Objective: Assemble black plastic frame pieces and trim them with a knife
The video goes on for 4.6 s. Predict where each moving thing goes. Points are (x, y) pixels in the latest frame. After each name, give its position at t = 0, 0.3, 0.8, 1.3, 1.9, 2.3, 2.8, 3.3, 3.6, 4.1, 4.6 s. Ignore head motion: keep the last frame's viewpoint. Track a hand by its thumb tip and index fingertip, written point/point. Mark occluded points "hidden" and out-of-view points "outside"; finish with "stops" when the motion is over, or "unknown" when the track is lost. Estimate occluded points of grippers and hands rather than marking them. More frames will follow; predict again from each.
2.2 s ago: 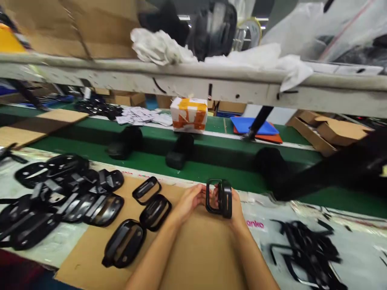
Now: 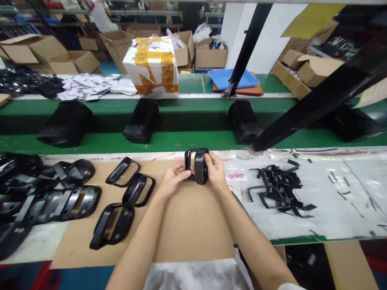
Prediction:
black plastic frame with handle: (197, 165) (197, 166) (196, 167) (194, 168) (190, 172) (190, 171) (190, 172) (188, 172) (187, 172) (187, 173) (190, 170)
left hand: (192, 171)/(191, 168) (192, 175)/(191, 171) (189, 176)/(188, 173) (189, 176)/(189, 171) (179, 160)/(185, 163) (181, 160)/(185, 160) (182, 162)/(184, 161) (184, 163)/(185, 162) (183, 162)/(183, 163) (180, 160)/(181, 163) (183, 160)/(184, 159)
right hand: (205, 153)/(200, 156) (204, 155)/(198, 156) (202, 156)/(196, 159) (203, 155)/(196, 158) (197, 158)/(192, 159) (197, 159)/(192, 160) (196, 160)/(191, 161) (195, 161)/(189, 161) (194, 161)/(189, 161) (195, 161)/(189, 160) (197, 159)/(191, 159)

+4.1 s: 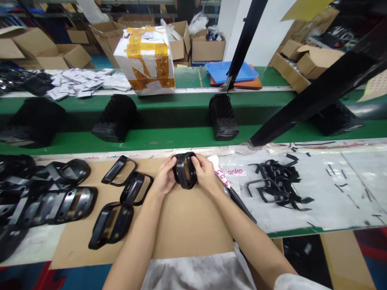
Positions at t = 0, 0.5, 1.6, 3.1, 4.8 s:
black plastic frame with handle: (185, 170) (188, 167) (195, 163) (198, 164) (186, 164)
left hand: (177, 158)/(179, 160) (180, 158)/(182, 156) (188, 165)/(189, 163) (183, 164)/(190, 169) (184, 166)/(180, 171)
right hand: (193, 158)/(186, 157) (195, 156)/(189, 156) (203, 152)/(198, 155) (200, 152)/(193, 154) (185, 165)/(191, 174)

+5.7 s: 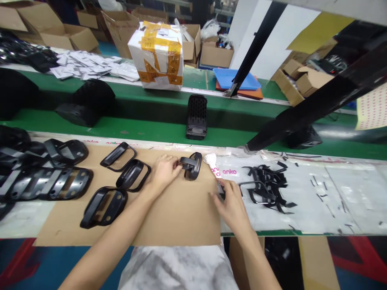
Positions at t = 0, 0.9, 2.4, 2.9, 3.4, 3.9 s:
black plastic frame with handle: (192, 165) (191, 164) (192, 163) (192, 164) (182, 159) (189, 163)
black-handled tool with white and pink wrapped head: (219, 186) (205, 199) (205, 195) (211, 190) (222, 181) (220, 176)
left hand: (179, 163)/(176, 168) (179, 165)/(178, 165) (179, 164)/(178, 163) (179, 164)/(178, 164) (182, 161)/(185, 162) (188, 169)/(189, 175)
right hand: (216, 191)/(218, 179) (207, 199)/(202, 196) (206, 198)/(207, 188) (210, 197)/(214, 185) (215, 193)/(216, 184) (203, 189)/(205, 179)

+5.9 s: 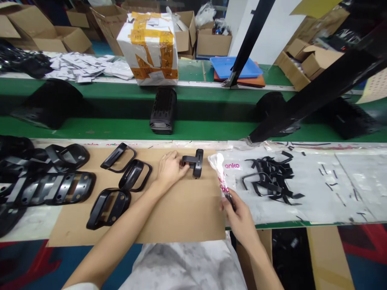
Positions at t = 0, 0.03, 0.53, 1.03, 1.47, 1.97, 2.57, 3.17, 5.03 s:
black plastic frame with handle: (194, 163) (194, 163) (195, 162) (197, 162) (195, 162) (179, 173) (186, 164) (191, 158) hidden
black-handled tool with white and pink wrapped head: (225, 190) (224, 191) (214, 192) (216, 195) (214, 195) (218, 180) hidden hidden hidden
left hand: (185, 163)/(181, 166) (185, 163)/(181, 166) (184, 163)/(182, 164) (184, 164)/(183, 163) (184, 163)/(183, 163) (184, 159)/(183, 164) (176, 146)/(179, 150) (178, 149)/(182, 154) outside
right hand: (223, 197)/(220, 192) (221, 198)/(218, 192) (214, 195)/(209, 186) (210, 196)/(207, 192) (210, 197)/(208, 189) (216, 180)/(212, 169) (189, 152)/(184, 145) (192, 147)/(191, 144) unknown

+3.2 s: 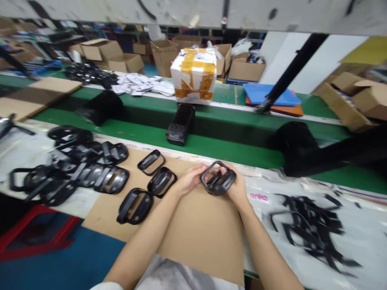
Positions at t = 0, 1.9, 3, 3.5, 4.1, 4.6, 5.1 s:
black plastic frame with handle: (135, 206) (135, 206) (184, 182) (204, 172) (204, 173) (209, 174) (212, 175)
black U-shaped trim strip: hidden hidden hidden hidden (279, 180) (283, 180) (226, 176)
black U-shaped trim strip: hidden hidden hidden hidden (272, 185) (268, 198) (268, 198)
left hand: (208, 167)/(208, 172) (19, 151)/(19, 151) (206, 184)/(204, 176) (216, 172)/(210, 167) (214, 171)/(210, 167) (213, 171)/(213, 170) (211, 170)/(212, 169)

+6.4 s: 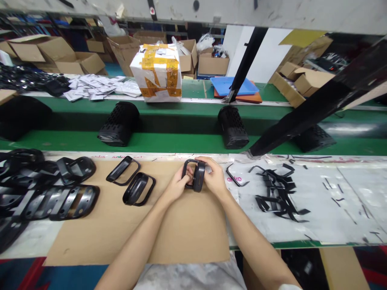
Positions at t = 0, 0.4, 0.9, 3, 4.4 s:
black plastic frame with handle: (195, 175) (199, 172) (197, 175) (180, 178) (185, 177)
black U-shaped trim strip: (189, 166) (191, 167) (188, 171) (169, 173) (174, 174)
left hand: (193, 175)/(192, 173) (191, 168)/(195, 171) (189, 167)/(193, 170) (182, 165)/(183, 170) (188, 170)/(184, 175)
right hand: (202, 167)/(196, 159) (205, 161)/(200, 157) (201, 163)/(198, 159) (187, 177)/(186, 172) (191, 171)/(188, 172)

